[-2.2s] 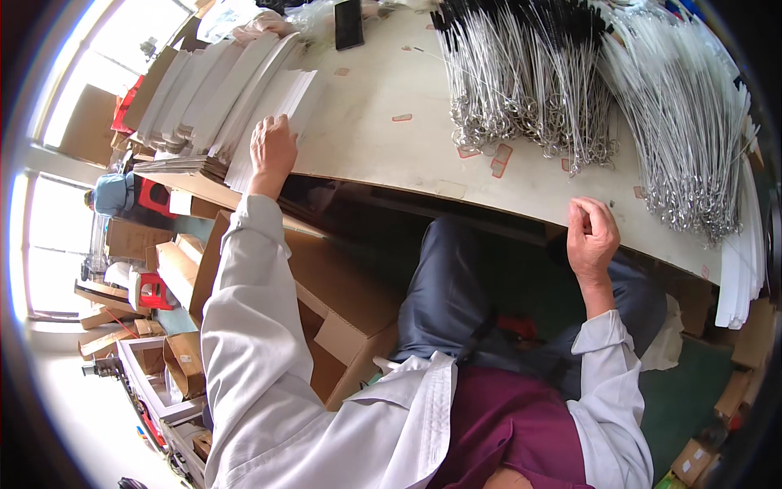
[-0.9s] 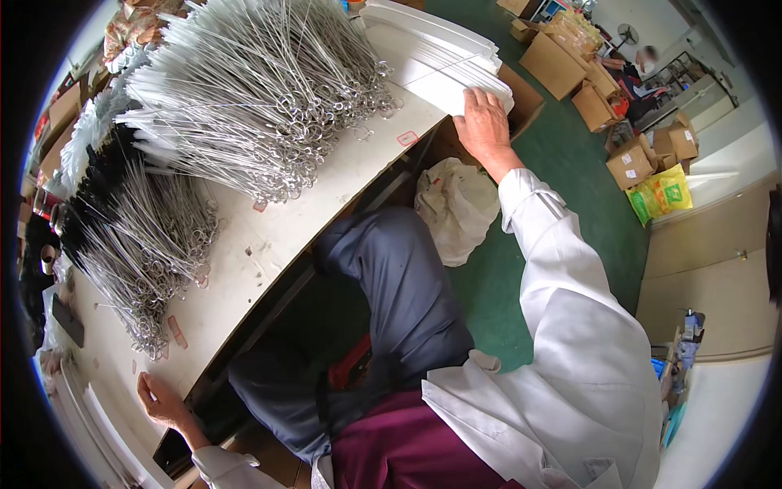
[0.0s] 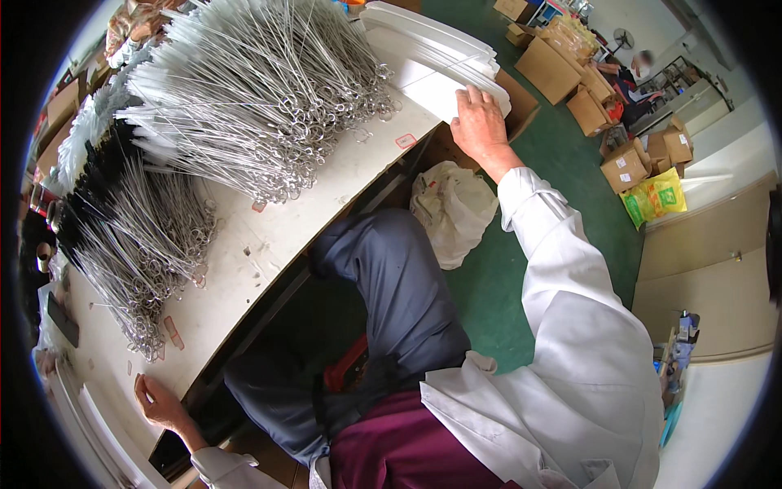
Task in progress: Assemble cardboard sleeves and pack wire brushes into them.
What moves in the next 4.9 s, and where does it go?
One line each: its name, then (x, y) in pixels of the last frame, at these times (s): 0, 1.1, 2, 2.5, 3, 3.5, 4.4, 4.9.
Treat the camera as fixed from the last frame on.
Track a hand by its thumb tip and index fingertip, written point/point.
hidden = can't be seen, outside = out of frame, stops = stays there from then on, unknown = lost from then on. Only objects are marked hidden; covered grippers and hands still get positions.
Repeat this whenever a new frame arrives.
long white cardboard sleeve: (447, 68) (469, 8) (224, 358) (221, 367) (223, 381) (224, 381) (238, 362) (213, 327)
left hand: (144, 380)/(139, 375) (141, 389)/(137, 383) (257, 354)/(223, 315) (255, 346)/(223, 313) (261, 353)/(232, 320) (262, 356)/(237, 324) (259, 365)/(227, 332) (226, 353)/(188, 324)
right hand: (460, 118)/(461, 92) (468, 66)/(484, 47) (293, 328)/(256, 302) (280, 330)/(272, 290) (271, 323)/(272, 313) (269, 317)/(273, 327) (280, 338)/(246, 307) (254, 305)/(224, 280)

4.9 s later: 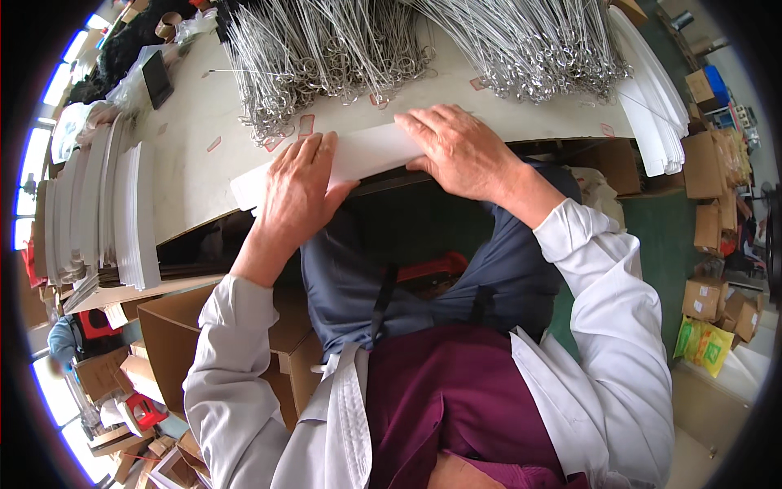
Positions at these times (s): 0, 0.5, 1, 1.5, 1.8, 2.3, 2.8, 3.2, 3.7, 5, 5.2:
long white cardboard sleeve: (357, 153) (360, 139) (362, 151) (360, 154) (360, 186) (354, 229) (380, 237) (392, 243) (393, 254) stops
left hand: (347, 185)/(333, 134) (353, 161)/(335, 125) (373, 183)/(352, 133) (280, 200)/(260, 160) (308, 231)/(291, 192) (378, 244)/(351, 217) (398, 259)/(375, 209) (408, 257)/(393, 212) (412, 262)/(396, 234) (409, 261)/(386, 238) (410, 264)/(386, 237)
right hand: (413, 161)/(403, 120) (410, 148)/(400, 112) (390, 175)/(379, 132) (445, 159)/(450, 109) (454, 165)/(438, 136) (426, 208)/(435, 167) (410, 221)/(405, 220) (404, 240)/(405, 240) (403, 246)/(402, 225) (395, 244)/(402, 238) (396, 239)/(403, 240)

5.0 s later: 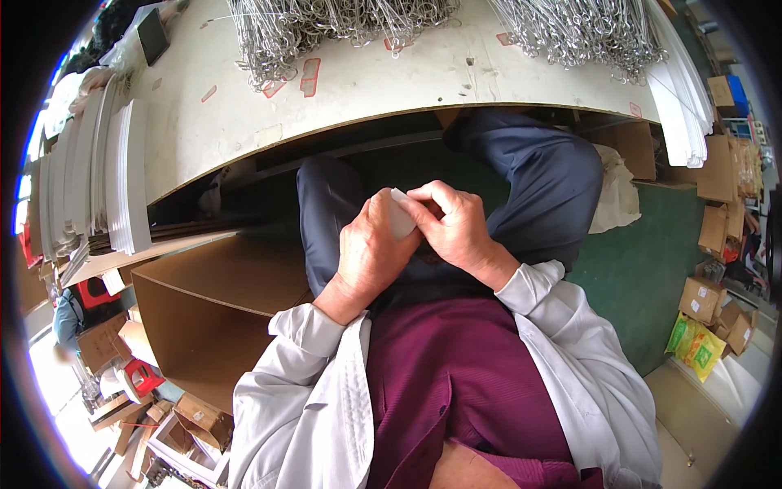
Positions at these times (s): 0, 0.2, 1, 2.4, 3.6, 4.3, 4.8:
long white cardboard sleeve: (400, 219) (401, 217) (402, 222) (209, 198) (190, 143) stops
left hand: (417, 222)/(394, 195) (418, 225)/(394, 194) (421, 229)/(395, 202) (227, 169)/(197, 170) (286, 27)/(281, 25) outside unknown
right hand: (403, 201)/(411, 196) (406, 196)/(412, 197) (407, 195)/(412, 204) (445, 81)/(449, 66) unknown

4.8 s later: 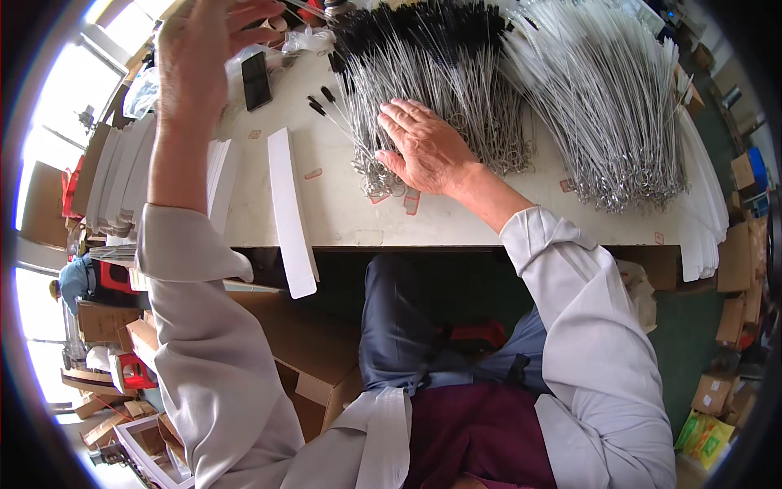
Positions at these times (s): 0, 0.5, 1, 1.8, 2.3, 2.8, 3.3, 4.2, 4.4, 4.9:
bunch of black-bristled wire brushes: (312, 12) (273, 1) (478, 155) (617, 200) (640, 219) (640, 210) (620, 168) (600, 100) (605, 99) (509, 203)
bunch of white-bristled wire brushes: hidden hidden hidden hidden hidden (549, 135) (539, 112) (427, 3) (402, 42) (502, 214)
left hand: (218, 2)/outside (124, 30)/(165, 9) (395, 266)/(397, 275) (519, 294)/(518, 297) (560, 176)/(550, 179) (557, 183)/(550, 186) (538, 184)/(532, 183) unknown
right hand: (376, 154)/(381, 111) (367, 154)/(371, 134) (498, 108)/(425, 114) (617, 203)/(592, 193) (642, 228)/(617, 217) (639, 223)/(614, 214) (622, 174)/(598, 177) (599, 86)/(582, 94) (605, 88)/(587, 95) (502, 169)/(481, 207)

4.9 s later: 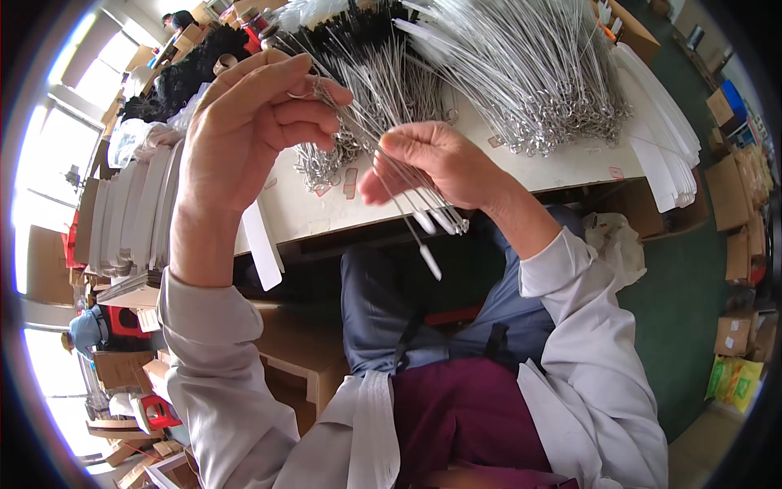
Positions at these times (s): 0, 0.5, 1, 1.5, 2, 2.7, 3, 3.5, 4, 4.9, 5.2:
long white cardboard sleeve: (259, 238) (259, 238) (259, 238) (259, 238) (255, 217) (231, 216) (229, 218) (245, 227) (281, 240) (344, 263) (358, 285)
bunch of black-bristled wire brushes: (403, 159) (398, 200) (408, 213) (408, 225) (410, 230) (389, 268) (383, 278) (384, 270) (389, 262) (441, 249) (440, 249)
bunch of white-bristled wire brushes: (381, 165) (393, 208) (400, 215) (402, 225) (406, 232) (385, 271) (380, 280) (381, 274) (390, 266) (441, 252) (439, 253)
left hand: (281, 56)/(295, 82) (309, 122)/(312, 135) (322, 150)/(325, 160) (344, 211)/(352, 198) (280, 229)/(250, 239) (261, 221)/(264, 212) (268, 216)/(269, 204) (284, 224)/(292, 218) (303, 228)/(320, 229) (386, 293)/(381, 250) (389, 291)/(390, 252)
right hand: (387, 132)/(380, 168) (411, 202)/(403, 229) (421, 220)/(412, 239) (419, 234)/(417, 253) (421, 238)/(423, 254) (402, 274)/(408, 287) (399, 284)/(408, 296) (404, 276)/(414, 288) (399, 278)/(410, 273) (412, 268)/(430, 258) (415, 265)/(424, 248)

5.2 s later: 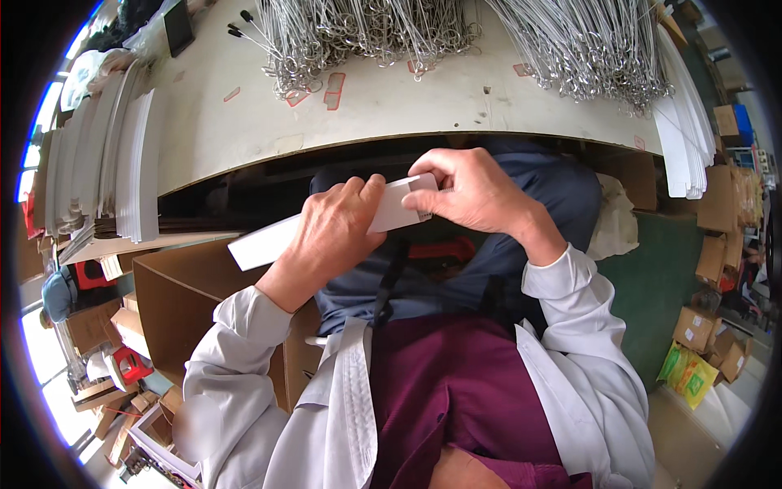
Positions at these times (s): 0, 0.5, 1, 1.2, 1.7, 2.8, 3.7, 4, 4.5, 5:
long white cardboard sleeve: (336, 220) (368, 230) (396, 217) (397, 218) (402, 220) (403, 228) (403, 228) (399, 227) (386, 228) (339, 222)
left hand: (372, 227)/(378, 181) (394, 228)/(381, 189) (407, 232)/(386, 193) (407, 234)/(386, 191) (420, 240)/(399, 184) (418, 240)/(396, 203) (413, 240)/(396, 204) (414, 238)/(390, 201) (408, 237)/(384, 201) (349, 263)/(327, 227)
right hand: (411, 200)/(421, 179) (459, 158)/(448, 157) (418, 200)/(420, 172) (418, 213)/(416, 188) (432, 210)/(413, 194) (417, 205)/(415, 212) (413, 204)/(413, 212) (408, 213)/(407, 207) (398, 224)/(394, 201) (405, 155)/(397, 134)

